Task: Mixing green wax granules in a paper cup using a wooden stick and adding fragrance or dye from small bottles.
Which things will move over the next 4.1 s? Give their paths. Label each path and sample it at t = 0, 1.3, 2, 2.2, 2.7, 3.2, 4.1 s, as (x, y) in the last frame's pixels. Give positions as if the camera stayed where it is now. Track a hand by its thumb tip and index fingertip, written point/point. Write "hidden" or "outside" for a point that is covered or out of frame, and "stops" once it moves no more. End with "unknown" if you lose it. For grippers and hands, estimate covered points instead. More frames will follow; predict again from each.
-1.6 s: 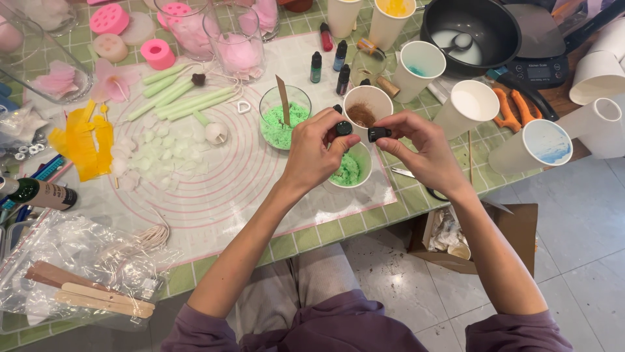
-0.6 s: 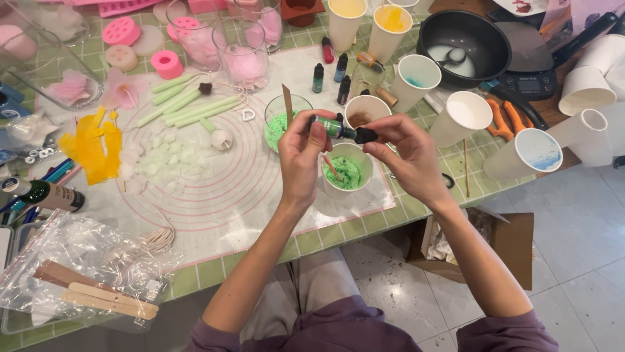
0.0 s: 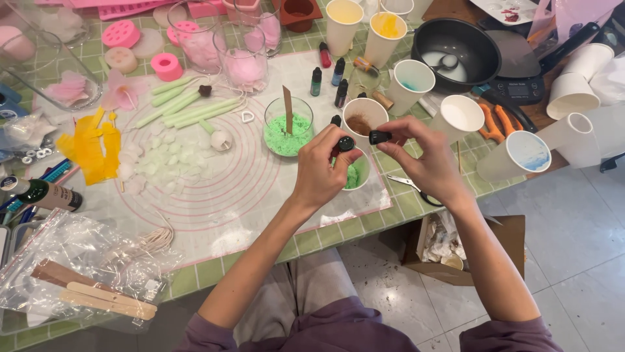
small dye bottle with green label: (345, 144) (322, 126) (350, 130) (389, 134) (414, 147) (407, 149) (407, 149)
black bottle cap: (379, 138) (352, 125) (378, 127) (416, 131) (425, 138) (416, 140) (416, 140)
paper cup of green wax granules: (351, 172) (351, 172) (351, 172) (351, 172) (351, 172) (351, 172) (327, 179)
pink stirring stick: (327, 167) (327, 167) hidden hidden hidden hidden (318, 181)
left hand: (358, 149)/(347, 145) (324, 127)/(328, 114) (354, 134)/(352, 117) (357, 151)/(341, 104) (345, 160)/(341, 160) (351, 174)/(346, 170) (313, 180)/(312, 178)
right hand: (380, 148)/(382, 128) (416, 110)/(367, 96) (381, 132)/(377, 123) (421, 135)/(413, 126) (418, 143)/(427, 135) (408, 160)/(427, 146) (319, 202)/(334, 162)

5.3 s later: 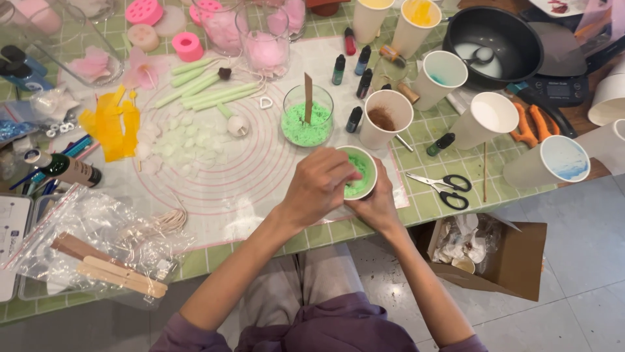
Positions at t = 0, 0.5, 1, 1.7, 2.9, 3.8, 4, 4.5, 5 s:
pink stirring stick: (353, 182) (350, 174) (347, 162) (353, 165) (351, 165) (336, 189) (336, 170) (343, 175) (344, 161)
left hand: (350, 178)/(348, 173) (344, 169)/(342, 168) (339, 153)/(335, 156) (343, 156)/(343, 156) (345, 165)/(350, 165) (329, 189)/(332, 190) (333, 164)/(329, 163) (333, 170)/(335, 169) (338, 161)/(341, 163)

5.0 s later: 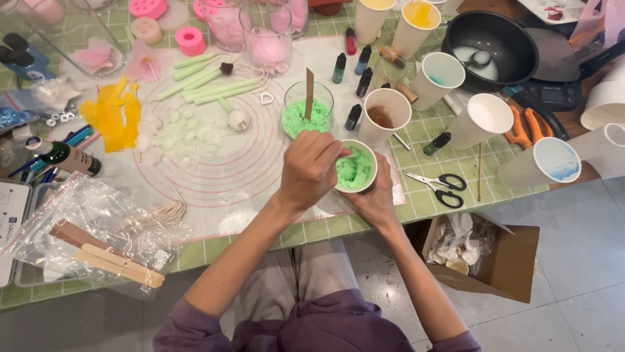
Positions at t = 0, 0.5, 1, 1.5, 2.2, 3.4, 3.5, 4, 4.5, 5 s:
pink stirring stick: (347, 154) (350, 160) (357, 172) (353, 148) (353, 146) (349, 167) (349, 168) (357, 169) stops
left hand: (340, 155)/(343, 157) (348, 164)/(345, 163) (354, 170)/(353, 169) (351, 146)/(350, 148) (356, 139)/(353, 137) (341, 151)/(343, 154) (343, 165)/(345, 165) (351, 170)/(351, 168) (362, 162)/(357, 164) (365, 153)/(357, 154)

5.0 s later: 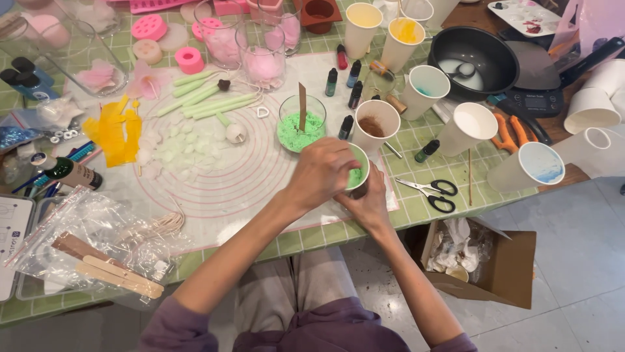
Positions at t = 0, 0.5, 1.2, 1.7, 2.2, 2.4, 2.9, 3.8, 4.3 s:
paper cup of green wax granules: (351, 168) (348, 167) (341, 173) (331, 179) (338, 176) (346, 171) (350, 165) stops
pink stirring stick: (346, 174) (346, 172) (321, 171) (312, 179) (319, 178) (321, 170) (324, 161) (328, 165) (331, 161)
paper cup of white wax: (469, 126) (469, 126) (469, 126) (469, 126) (469, 126) (469, 126) (469, 126) (462, 145) (401, 169)
left hand: (354, 165)/(347, 165) (350, 161)/(344, 163) (321, 164)/(315, 165) (302, 173)/(298, 171) (299, 166)/(301, 176) (300, 158)/(300, 169) (304, 154)/(303, 155) (312, 149)/(310, 155) (312, 145)/(310, 151)
right hand: (332, 193)/(350, 161) (331, 194)/(349, 162) (330, 194)/(346, 164) (328, 196)/(348, 162) (328, 193)/(352, 161) (326, 192)/(352, 160) (447, 169)/(493, 154) (435, 161)/(486, 125) (393, 192)/(414, 150)

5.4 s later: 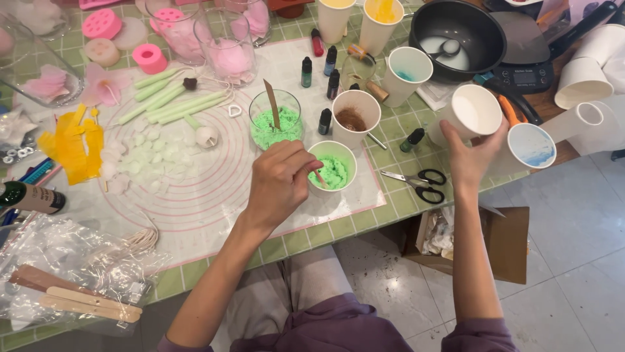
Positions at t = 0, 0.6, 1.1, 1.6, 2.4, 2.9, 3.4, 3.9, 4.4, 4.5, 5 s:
paper cup of green wax granules: (331, 168) (331, 168) (326, 174) (310, 181) (308, 195) (305, 198) (304, 198) (303, 197) (302, 194) (304, 192) (306, 188)
pink stirring stick: (318, 176) (310, 163) (321, 181) (309, 181) (298, 200) (299, 190) (299, 185) (305, 204) (297, 201) (296, 190) (304, 190)
paper cup of white wax: (471, 114) (450, 120) stops
left hand: (315, 162)/(310, 163) (305, 149)/(298, 152) (323, 167)/(322, 167) (305, 177)/(306, 178) (293, 200)/(292, 193) (286, 191)/(295, 182) (286, 189)/(290, 186) (295, 204)/(304, 201) (283, 204)/(291, 200) (282, 197)/(289, 192) (291, 187)/(294, 186)
right hand: (441, 123)/(490, 104) (440, 138)/(500, 123) (315, 202)/(329, 165) (307, 204)/(314, 159) (305, 207)/(317, 167) (302, 207)/(308, 167) (303, 203)/(306, 170) (301, 204)/(307, 166) (300, 203)/(308, 168) (301, 203)/(308, 167) (301, 203)/(313, 162)

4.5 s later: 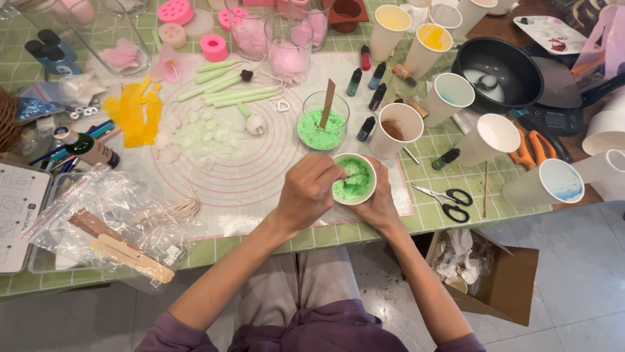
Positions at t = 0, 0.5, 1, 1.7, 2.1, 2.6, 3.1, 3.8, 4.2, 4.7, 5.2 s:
paper cup of green wax granules: (352, 179) (354, 176) (355, 176) (351, 177) (355, 173) (356, 173) (359, 170) (383, 173) (367, 183) (365, 159) (368, 159)
pink stirring stick: (345, 176) (353, 176) (347, 178) (338, 181) (347, 165) (349, 185) (347, 177) (362, 157) (347, 161) (338, 138) (296, 91)
left hand: (329, 181)/(339, 176) (340, 172)/(345, 171) (349, 182)/(356, 179) (332, 170)/(333, 169) (342, 168)/(345, 166) (337, 179)/(344, 178) (346, 171)/(344, 170) (361, 129)/(357, 127) (332, 144)/(331, 146) (311, 122)/(317, 129) (272, 71)/(272, 79)
right hand: (339, 193)/(352, 161) (338, 194)/(357, 157) (341, 192)/(357, 156) (338, 193)/(355, 158) (341, 193)/(360, 153) (341, 194)/(359, 155) (341, 193)/(360, 159) (393, 196)/(375, 131) (364, 199)/(372, 146) (354, 185)/(362, 142) (353, 186)/(366, 151)

